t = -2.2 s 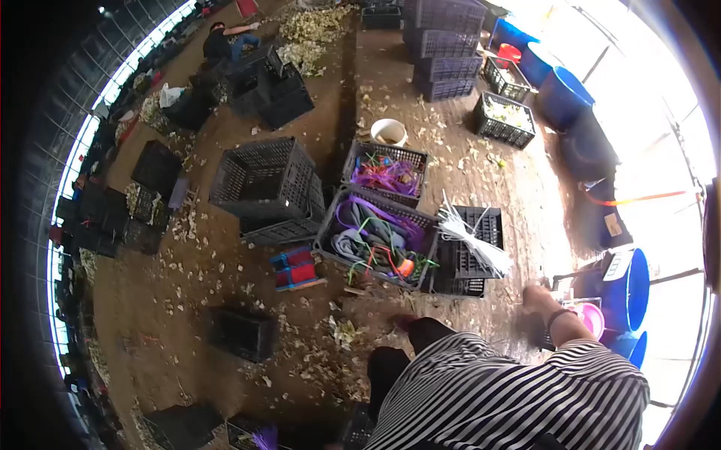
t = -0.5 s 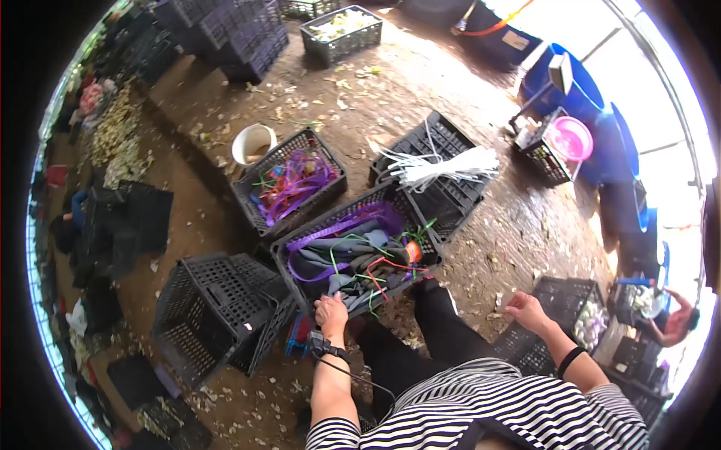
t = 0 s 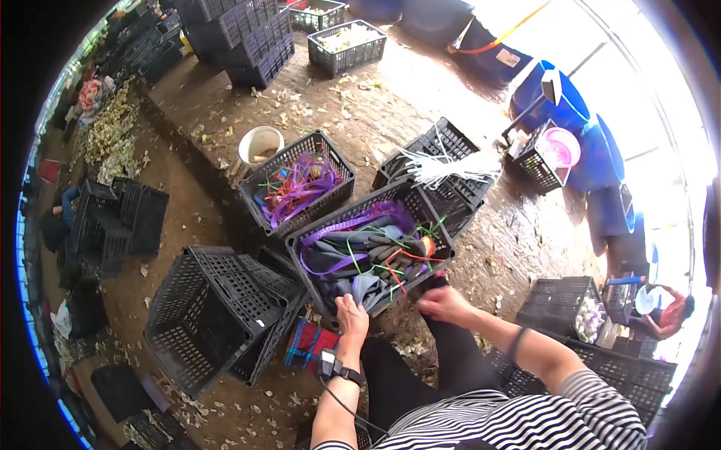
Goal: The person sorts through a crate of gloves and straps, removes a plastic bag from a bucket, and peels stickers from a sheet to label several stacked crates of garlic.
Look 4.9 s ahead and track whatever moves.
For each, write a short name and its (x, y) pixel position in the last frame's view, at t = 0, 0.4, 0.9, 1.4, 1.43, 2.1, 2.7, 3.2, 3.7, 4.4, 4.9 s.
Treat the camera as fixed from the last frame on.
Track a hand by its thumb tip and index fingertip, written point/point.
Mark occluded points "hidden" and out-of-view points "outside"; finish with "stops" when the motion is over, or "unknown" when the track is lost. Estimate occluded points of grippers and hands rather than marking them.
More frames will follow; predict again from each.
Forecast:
gray cloth: (355, 261) (356, 260) (360, 266) (364, 275) (363, 273) (367, 268) (366, 248) (354, 253) stops
dark work gloves with orange cuff: (415, 250) (415, 250) (415, 250) (415, 250) (415, 250) (415, 250) (416, 238) (378, 245) (396, 230) (403, 230) (403, 230)
green tie strip: hidden hidden hidden hidden hidden hidden hidden hidden hidden (419, 283) (392, 268)
left hand: (360, 304)/(352, 299) (348, 267)/(336, 254) (357, 277)/(346, 267) (334, 246)/(320, 236) (334, 245)/(317, 234) (338, 260)/(327, 248) (403, 244)/(407, 239) (368, 250)/(373, 240) (389, 246)/(393, 212) (380, 280)/(372, 270) (375, 277)/(371, 275)
right hand: (420, 304)/(424, 311) (373, 293)/(378, 292) (376, 238)/(373, 223) (370, 257)/(368, 254) (370, 259)/(368, 253) (379, 256)/(384, 259) (395, 272)/(392, 257) (416, 250)/(417, 250) (423, 238)/(433, 227) (414, 261)/(413, 239) (407, 293)/(409, 280)

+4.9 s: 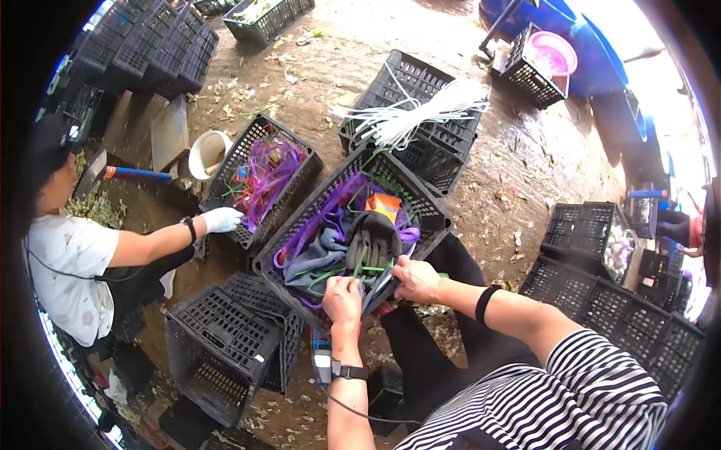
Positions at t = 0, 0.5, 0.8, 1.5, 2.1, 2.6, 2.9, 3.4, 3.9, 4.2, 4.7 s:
gray cloth: (318, 256) (318, 256) (318, 256) (318, 256) (324, 266) (307, 260) (316, 258) (320, 256) (322, 254) (321, 252) (324, 232)
green tie strip: (372, 270) (403, 232) (407, 192) hidden hidden hidden hidden hidden hidden hidden hidden
steel knife: (377, 287) (377, 287) (377, 287) (377, 287) hidden hidden hidden hidden hidden hidden (367, 229)
left hand: (357, 282)/(352, 280) (363, 246)/(356, 237) (335, 271)/(330, 266) (320, 282)/(289, 275) (337, 295)/(310, 297) (310, 247)/(319, 258) (349, 247)/(326, 245) (358, 288)/(354, 279) (361, 284)/(349, 276) (364, 282)/(355, 283) (340, 231)/(355, 230)
right hand: (399, 291)/(399, 274) (424, 213)/(427, 213) (418, 210)/(415, 202) (408, 207)/(409, 180) (359, 262)/(346, 258) (369, 279)/(328, 239) (342, 248)/(327, 225) (347, 246)/(328, 216) (345, 246)/(329, 208) (345, 249)/(324, 208) (397, 204)/(407, 198)

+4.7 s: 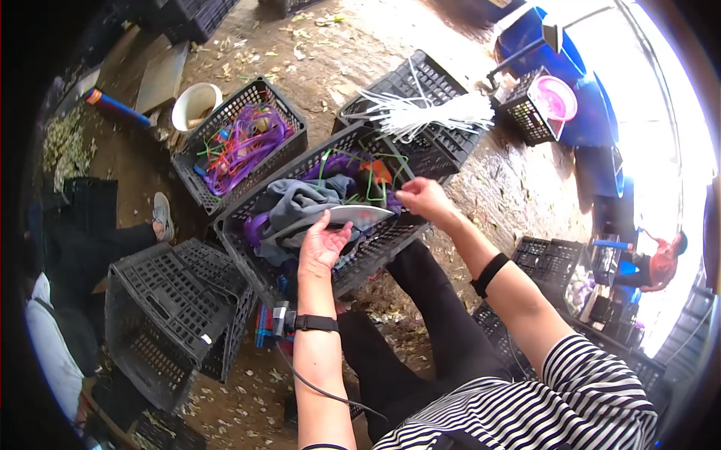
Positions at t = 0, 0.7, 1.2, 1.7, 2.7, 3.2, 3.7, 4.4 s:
black plastic crate of gloves and straps: (324, 214) (324, 214) (324, 214) (324, 214) (327, 225) (327, 222) (332, 260) (462, 312)
gray cloth: (299, 205) (299, 205) (316, 233) (302, 245) (328, 250) stops
steel knife: (349, 216) (367, 264) stops
left hand: (325, 210)/(338, 214) (352, 241)/(335, 247) (330, 248)/(309, 237) (347, 276)/(318, 260) (301, 384)/(282, 376) (276, 289)/(251, 275) (299, 366)/(262, 343) (310, 281)/(306, 280)
right hand: (393, 194)/(402, 191) (387, 241)/(389, 237) (391, 232)/(391, 231) (353, 249)/(351, 231) (435, 237)/(437, 224) (437, 236)/(439, 227) (420, 274)/(422, 266) (495, 366)/(492, 359)

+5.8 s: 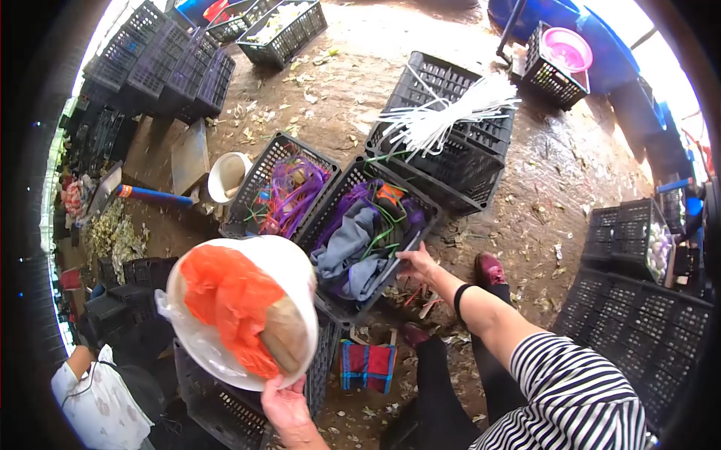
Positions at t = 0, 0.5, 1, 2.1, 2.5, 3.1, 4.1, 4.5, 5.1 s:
white plastic bucket: (242, 312) (331, 289) (417, 339) (458, 341) (476, 268) (472, 251) (466, 257) stops
orange plastic bag: (231, 301) (231, 301) (231, 301) (423, 309) (450, 270) (495, 286) (466, 307) stops
clear plastic bag: (194, 332) (194, 332) (194, 332) (194, 332) (194, 332) (194, 332) (462, 264) (462, 264) (474, 279)
left hand: (275, 375)/(270, 358) (348, 342)/(342, 327) (412, 392)/(390, 374) (404, 369)/(400, 346) (432, 286)/(435, 275) (541, 303)/(549, 289) (452, 264)/(441, 242) (443, 261)/(432, 247) (461, 288)/(453, 282)
right hand: (398, 256)/(413, 237) (457, 300)/(456, 296) (460, 371)/(463, 334) (491, 380)/(502, 346) (490, 302)/(496, 282) (496, 280)/(502, 267) (478, 294)/(478, 290) (459, 299)/(456, 291) (489, 345)/(487, 340)

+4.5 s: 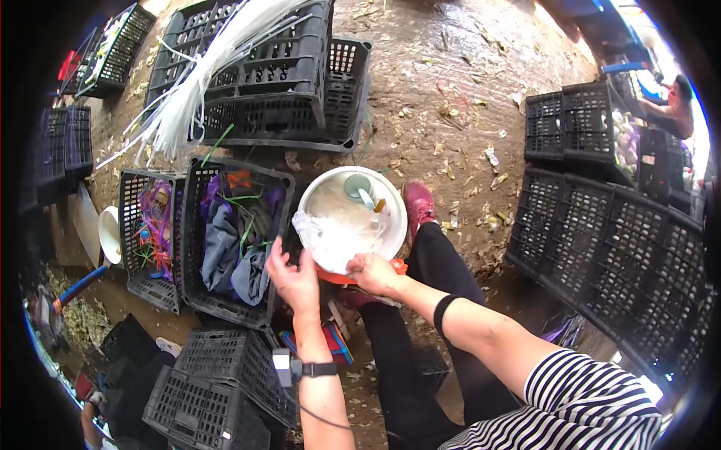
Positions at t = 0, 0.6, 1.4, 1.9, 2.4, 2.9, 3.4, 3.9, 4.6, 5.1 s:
clear plastic bag: (336, 242) (341, 274) (330, 385) (323, 340) (314, 293) stops
whitish translucent plastic bag: (338, 202) (338, 202) (338, 202) (321, 228) (368, 232) (372, 230) (381, 227) (364, 229) (368, 239) (368, 239)
yellow sheet of red-bordered stickers: hidden hidden hidden hidden hidden hidden hidden (345, 225) (365, 237) outside
left hand: (305, 251)/(282, 240) (353, 263)/(343, 256) (329, 416)/(335, 411) (325, 369)/(323, 361) (307, 299)/(306, 294) (313, 286)/(293, 283) (329, 273)/(332, 262) (318, 298)/(318, 294) (316, 305)/(305, 294) outside
right hand: (353, 281)/(347, 271) (385, 363)/(379, 356) (395, 254)/(397, 251) (343, 249)/(348, 231) (437, 219)/(432, 216) (419, 229)/(415, 210) (434, 213)/(430, 196) (367, 240)/(347, 217) (385, 237)/(383, 232) outside

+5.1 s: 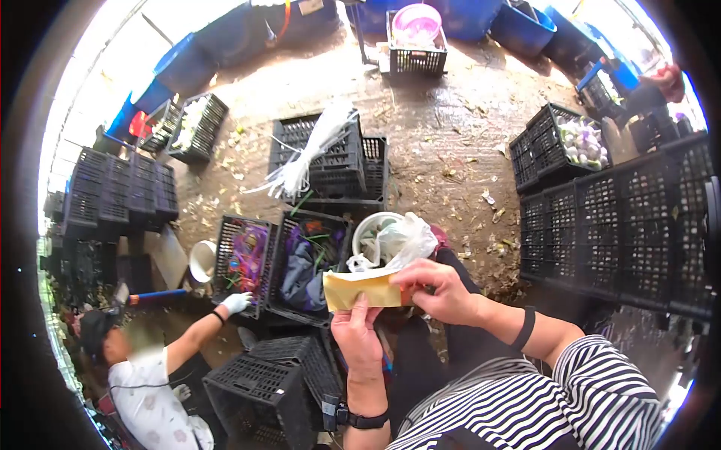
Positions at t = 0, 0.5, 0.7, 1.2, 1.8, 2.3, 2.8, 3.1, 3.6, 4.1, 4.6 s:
yellow sheet of red-bordered stickers: (365, 290) (352, 379) (338, 401) (365, 431) outside (444, 426) (578, 382) (558, 409) (614, 383) (642, 392) (642, 369)
left hand: (360, 295)/(360, 283) (344, 397)/(317, 371) (335, 413)/(288, 409) outside/(307, 425) outside outside/(310, 422) (559, 391)/(558, 349) (533, 403)/(531, 375) (611, 385)/(611, 367) (651, 391)/(645, 386) (652, 374)/(650, 364)
right hand: (408, 293)/(399, 279) (391, 375)/(386, 374) (381, 410)/(386, 407) (448, 430)/(441, 425) outside (566, 409)/(561, 409) (625, 358)/(624, 359) (589, 435)/(608, 429) (635, 387)/(638, 379) (654, 384)/(653, 380) unknown

